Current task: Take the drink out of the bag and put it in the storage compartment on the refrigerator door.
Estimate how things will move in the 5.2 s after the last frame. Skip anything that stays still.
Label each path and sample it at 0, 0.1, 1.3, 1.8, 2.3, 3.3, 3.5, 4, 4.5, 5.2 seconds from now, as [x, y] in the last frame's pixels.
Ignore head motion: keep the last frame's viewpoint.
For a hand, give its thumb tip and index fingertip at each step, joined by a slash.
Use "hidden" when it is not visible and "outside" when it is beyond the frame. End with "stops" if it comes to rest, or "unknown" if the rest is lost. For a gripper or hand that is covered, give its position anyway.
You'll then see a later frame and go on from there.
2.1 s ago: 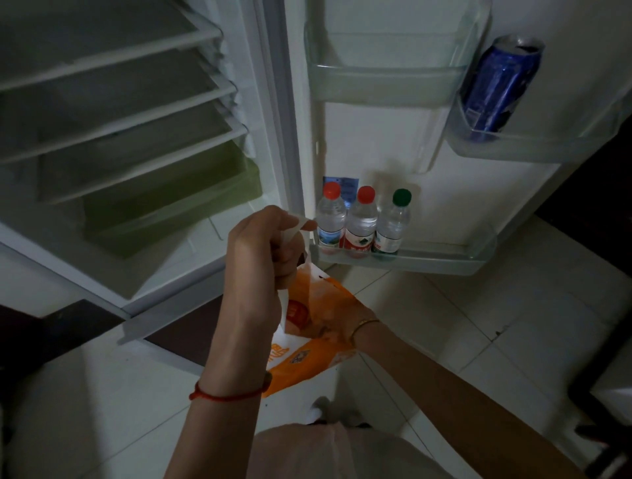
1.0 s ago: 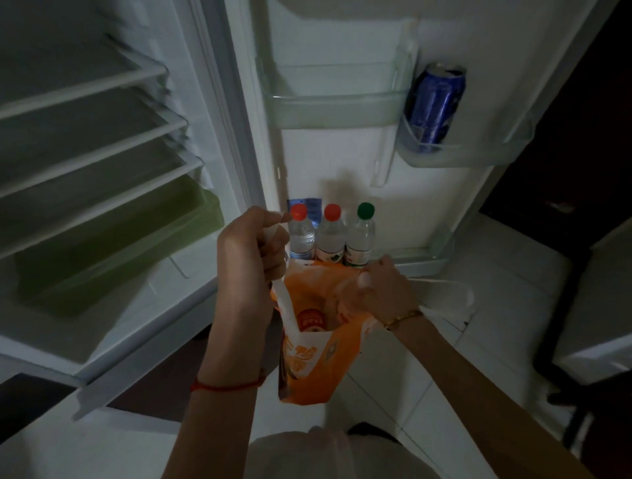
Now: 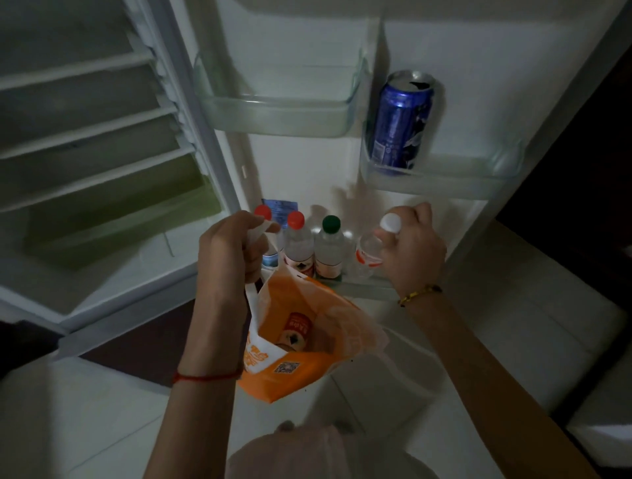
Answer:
orange and white bag: [301, 338] [312, 332] [330, 364] [285, 426] [291, 415] [320, 342] [331, 339] [335, 331] [302, 340] [93, 452]
red-capped water bottle with red label: [295, 332] [299, 331] hidden hidden [296, 365] [405, 246] [398, 247] [391, 259] [393, 265] [393, 265]
left hand: [258, 220]/[274, 248] [259, 222]/[279, 251] [281, 235]/[310, 246] [271, 248]/[304, 250] [267, 243]/[291, 255] [278, 240]/[292, 244] [278, 244]/[293, 245] [282, 254]/[293, 258] [231, 287]/[247, 282] [82, 407]/[96, 414]

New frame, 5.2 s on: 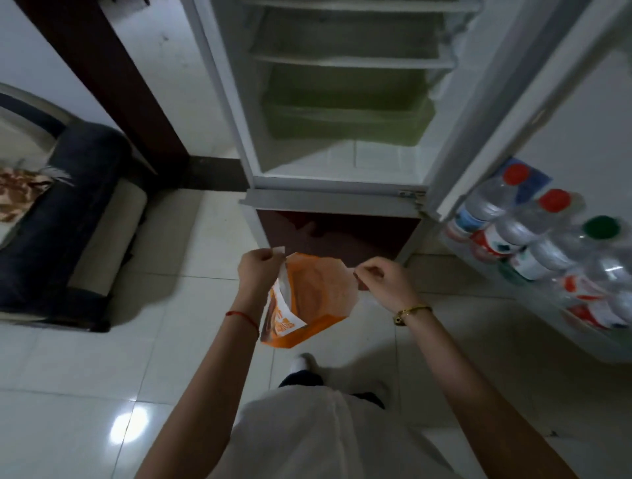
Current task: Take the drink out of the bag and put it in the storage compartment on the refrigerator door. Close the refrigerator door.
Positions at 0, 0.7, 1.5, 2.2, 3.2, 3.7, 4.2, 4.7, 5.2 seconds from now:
orange and white bag: [308, 298] [237, 307] stops
refrigerator door: [578, 148] [578, 148] [578, 148] [578, 148] [578, 148] outside outside outside outside
left hand: [283, 255]/[286, 265] [233, 245]/[233, 242] [341, 162]/[354, 138] outside outside outside outside outside outside
right hand: [355, 271]/[355, 276] [298, 242]/[298, 246] [422, 204]/[426, 193] outside outside outside outside outside unknown

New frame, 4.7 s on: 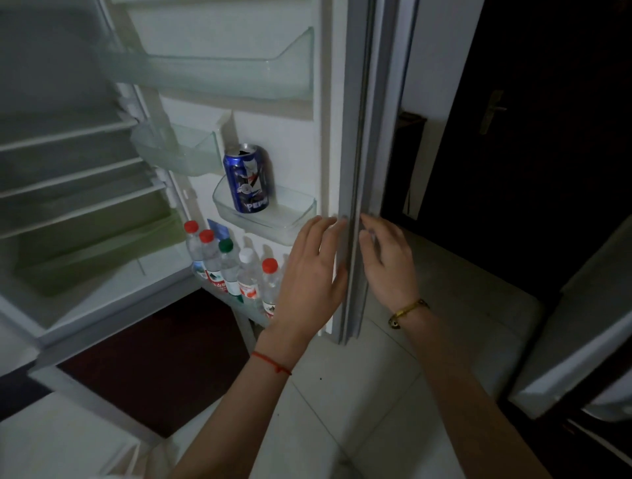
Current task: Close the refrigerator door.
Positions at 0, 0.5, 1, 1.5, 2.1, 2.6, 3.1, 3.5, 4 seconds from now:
refrigerator door: [252, 148] [215, 179] [148, 200] [92, 194] [45, 166] [19, 152] [18, 142] [33, 137] [44, 144]
left hand: [342, 260]/[340, 224] [279, 298]/[272, 251] [188, 335]/[153, 297] [61, 361]/[4, 339] outside outside outside outside outside
right hand: [365, 232]/[363, 213] [308, 264]/[321, 222] [181, 316]/[189, 262] [79, 333]/[51, 280] outside outside outside outside outside

